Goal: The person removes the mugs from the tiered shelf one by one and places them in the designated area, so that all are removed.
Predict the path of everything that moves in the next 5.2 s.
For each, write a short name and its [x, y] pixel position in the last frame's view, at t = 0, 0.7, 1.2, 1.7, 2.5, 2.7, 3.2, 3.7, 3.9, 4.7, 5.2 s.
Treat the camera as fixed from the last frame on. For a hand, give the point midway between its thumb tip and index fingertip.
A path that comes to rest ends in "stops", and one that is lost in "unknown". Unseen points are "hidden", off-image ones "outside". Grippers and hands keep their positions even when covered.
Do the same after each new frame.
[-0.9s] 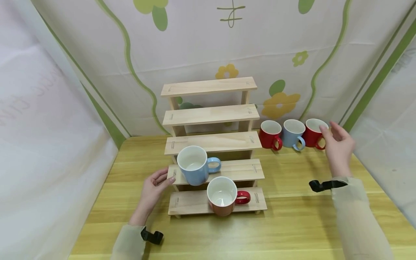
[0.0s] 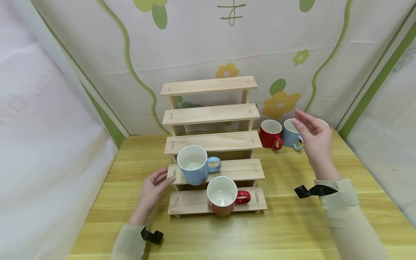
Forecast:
right hand: [297, 116] [274, 118] [256, 125] [234, 143] [217, 160] [214, 161] [209, 162] [209, 162] [209, 162] [211, 164] [212, 163]

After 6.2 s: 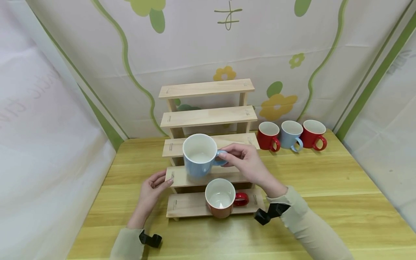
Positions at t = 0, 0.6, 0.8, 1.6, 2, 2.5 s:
light blue mug: [200, 155] [214, 146] [220, 143] [236, 137] [247, 133] hidden
right hand: [219, 155] [234, 147] [240, 146] [257, 140] [268, 138] unknown

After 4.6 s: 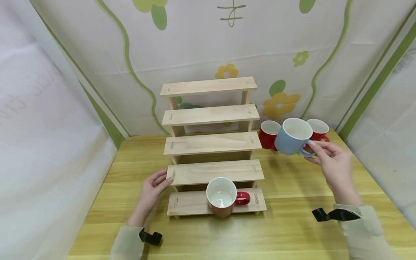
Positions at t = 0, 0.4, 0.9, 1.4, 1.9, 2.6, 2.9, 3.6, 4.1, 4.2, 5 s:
light blue mug: [293, 136] [293, 146] [295, 153] stops
right hand: [311, 144] [309, 153] [310, 159] [309, 162] [310, 164] [321, 150] [318, 145] [292, 147] [265, 162] [258, 168] [239, 197]

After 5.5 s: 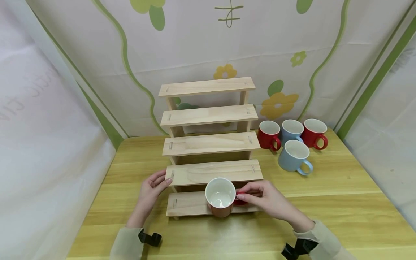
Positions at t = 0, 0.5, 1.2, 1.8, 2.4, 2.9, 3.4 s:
red mug: [220, 197] [220, 198] [242, 170] [289, 142] [331, 134] [334, 141] [324, 152]
right hand: [238, 198] [238, 199] [267, 175] [316, 153] [353, 147] [353, 152] [341, 161]

